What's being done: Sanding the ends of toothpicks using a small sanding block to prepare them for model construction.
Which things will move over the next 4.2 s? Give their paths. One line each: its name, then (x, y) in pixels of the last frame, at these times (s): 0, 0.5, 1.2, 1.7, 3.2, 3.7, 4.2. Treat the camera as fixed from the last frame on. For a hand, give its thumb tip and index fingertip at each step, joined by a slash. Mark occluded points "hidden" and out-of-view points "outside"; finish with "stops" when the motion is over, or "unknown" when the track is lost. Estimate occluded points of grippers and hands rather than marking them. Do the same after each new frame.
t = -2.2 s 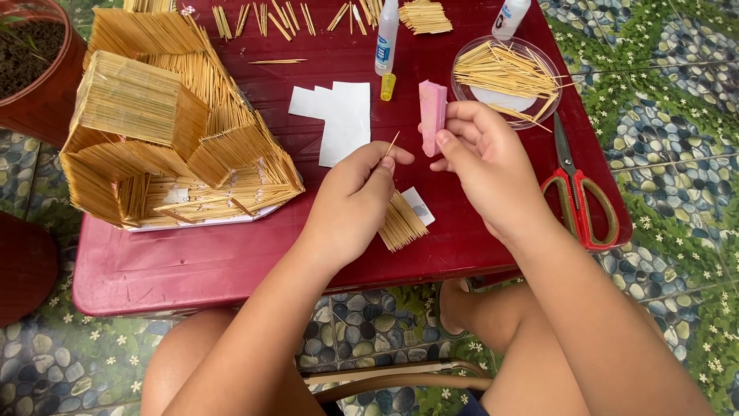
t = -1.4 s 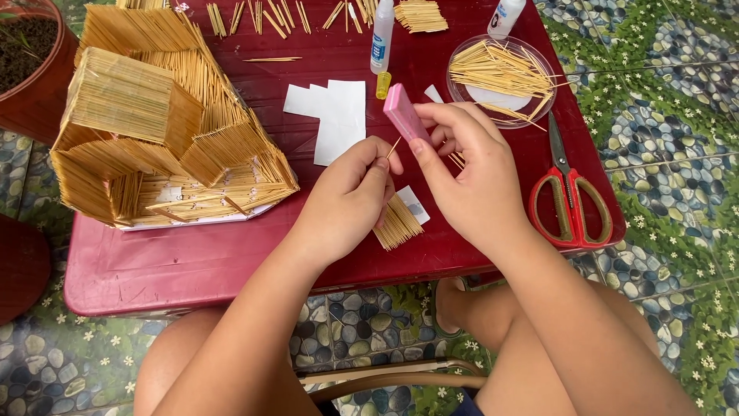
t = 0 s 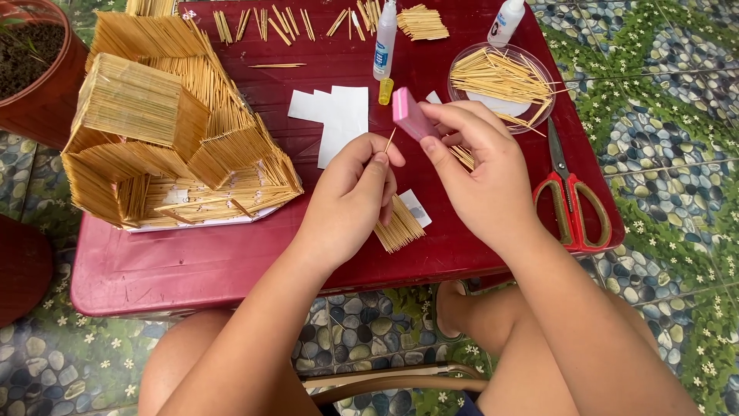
pink sanding block: (413, 117) (413, 119) (413, 115) (417, 114) (411, 149) stops
wooden toothpick: (386, 149) (392, 151) (389, 149) (398, 152) (402, 165) (410, 161) (405, 212)
left hand: (378, 162)/(406, 165) (383, 159)/(412, 163) (384, 156)/(404, 169) (389, 158)/(408, 172) (401, 162)/(413, 151) (397, 156)/(408, 163) (383, 185)/(391, 196)
right hand: (425, 140)/(420, 109) (430, 136)/(421, 103) (431, 145)/(425, 109) (432, 140)/(421, 113) (402, 204)/(392, 128) (410, 198)/(399, 131) (426, 239)/(396, 193)

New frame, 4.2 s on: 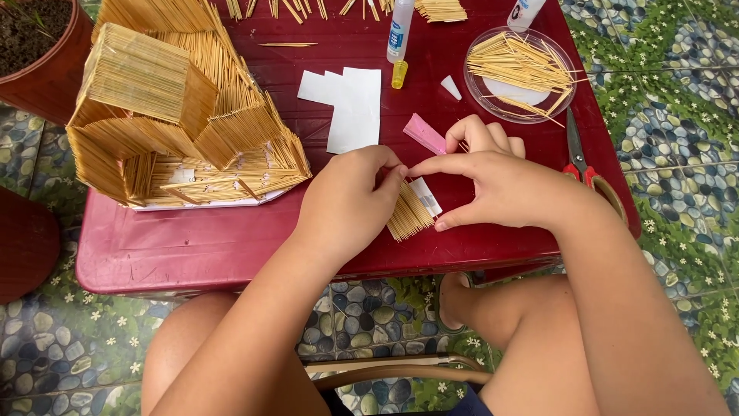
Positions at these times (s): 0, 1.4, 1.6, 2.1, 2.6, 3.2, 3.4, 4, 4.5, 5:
left hand: (397, 172)/(404, 184) (399, 194)/(416, 194) (399, 194)/(414, 197) (400, 195)/(413, 202) (399, 198)/(410, 204) (384, 175)/(395, 176) (386, 177)/(397, 181) (389, 180)/(397, 187) (391, 185)/(403, 193) (392, 187)/(400, 200)
right hand: (438, 229)/(409, 181) (429, 213)/(420, 186) (423, 215)/(417, 185) (424, 215)/(421, 189) (428, 208)/(426, 196) (436, 214)/(427, 201) (440, 223)/(428, 205) (438, 223)/(417, 199) (438, 212)/(418, 201) (439, 210)/(419, 204)

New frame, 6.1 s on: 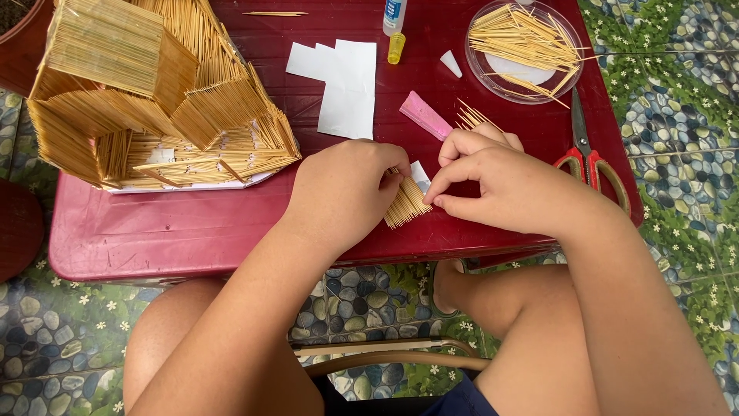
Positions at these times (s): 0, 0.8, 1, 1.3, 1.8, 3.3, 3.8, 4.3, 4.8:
pink sanding block: (426, 117) (426, 117) (426, 117) (426, 117) (426, 117) (426, 117) (426, 117) (434, 115) (436, 93)
wooden toothpick: hidden hidden hidden hidden hidden (417, 135) (393, 123) (402, 128) (409, 134)
left hand: (386, 172)/(399, 184) (386, 171)/(398, 183) (386, 172)/(399, 180) (387, 169)/(404, 178) (397, 169)/(387, 161) (423, 133)/(432, 133) (391, 103)/(410, 99) (403, 132)/(432, 130) (411, 129)/(440, 133)
right hand: (437, 205)/(428, 213) (429, 216)/(415, 218) (433, 223)/(420, 227) (436, 208)/(425, 206) (472, 142)/(465, 132) (419, 149)/(425, 143) (448, 102)/(465, 122) (422, 109)/(425, 109) (452, 94)/(437, 90)

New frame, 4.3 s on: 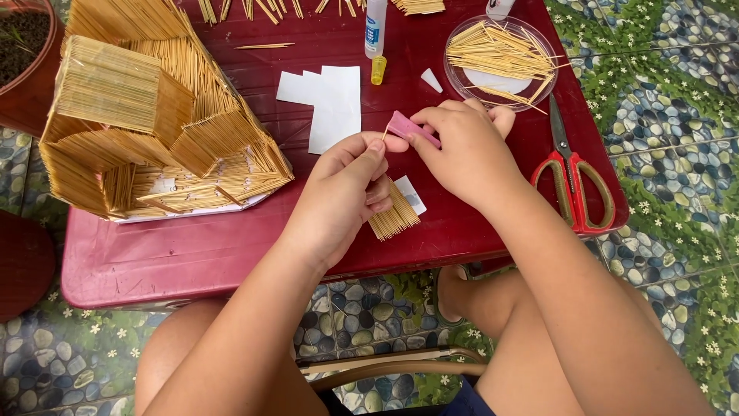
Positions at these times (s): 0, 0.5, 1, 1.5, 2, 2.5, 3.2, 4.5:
pink sanding block: (412, 131) (408, 113) (395, 109) (408, 101) (393, 113) (398, 109) (408, 109) (382, 127)
wooden toothpick: (380, 146) (386, 150) (383, 148) (387, 146) (391, 149) (391, 152) (397, 157) (380, 155)
left hand: (382, 149)/(408, 146) (388, 146)/(415, 148) (384, 145)/(405, 153) (387, 149)/(407, 157) (391, 150)/(413, 153) (396, 155)/(410, 154) (403, 160)/(415, 161) (377, 152)/(401, 158)
right hand: (400, 126)/(405, 125) (422, 112)/(410, 109) (411, 134)/(407, 104) (421, 126)/(422, 95) (420, 132)/(418, 115) (420, 135)/(419, 115) (426, 133)/(420, 119) (415, 137)/(407, 128)

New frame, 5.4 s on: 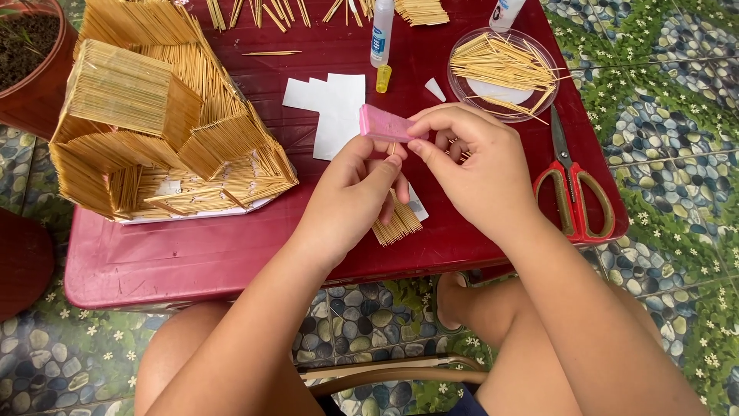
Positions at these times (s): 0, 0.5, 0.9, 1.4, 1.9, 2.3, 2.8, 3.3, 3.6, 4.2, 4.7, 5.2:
pink sanding block: (389, 126) (396, 117) (393, 117) (386, 126) (388, 120) (391, 123) (402, 117) (417, 105) (409, 113) (405, 119) (397, 133) (422, 107)
left hand: (398, 154)/(408, 159) (398, 153)/(409, 151) (398, 152)/(407, 155) (400, 153)/(410, 150) (401, 157)/(411, 152) (399, 154)/(409, 154) (400, 153)/(407, 154) (402, 157)/(411, 155) (400, 158)/(409, 156) (399, 154)/(410, 154) (401, 155)/(420, 144) (398, 159)/(418, 170)
right hand: (416, 141)/(411, 135) (424, 136)/(418, 123) (421, 138)/(414, 130) (419, 143)/(413, 140) (420, 145)/(412, 127) (423, 144)/(420, 122) (427, 142)/(416, 124) (438, 137)/(433, 113) (427, 149)/(423, 117) (429, 145)/(417, 122) (430, 152)/(410, 131) (449, 132)/(433, 115)

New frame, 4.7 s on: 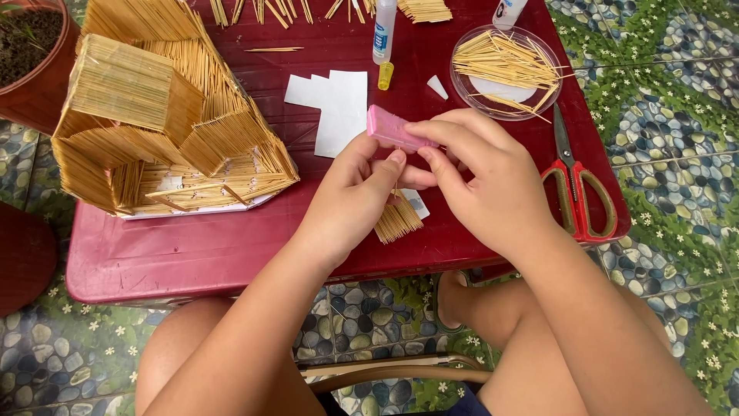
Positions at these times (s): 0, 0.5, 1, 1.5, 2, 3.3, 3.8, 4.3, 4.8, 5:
pink sanding block: (398, 131) (424, 104) (442, 92) (424, 90) (417, 89) (427, 98) (418, 138) (421, 152) stops
wooden toothpick: (395, 157) (400, 157) (391, 148) (386, 121) (397, 129) (396, 141) (398, 140) (405, 147) (410, 148) (413, 149)
left hand: (402, 153)/(421, 142) (399, 157)/(419, 168) (387, 138)/(387, 141) (374, 132)/(353, 142) (391, 140)/(378, 136) (398, 145)/(408, 146) (397, 149)/(407, 144) (403, 155)/(413, 150) (405, 157)/(416, 154) (407, 157)/(419, 155)
right hand: (432, 150)/(411, 128) (451, 130)/(435, 112) (466, 118)/(454, 96) (440, 121)/(441, 102) (432, 125)/(430, 100) (450, 122)/(440, 107) (439, 149)/(433, 140) (433, 129)/(430, 113) (430, 133)/(430, 123) (430, 137)/(432, 131)

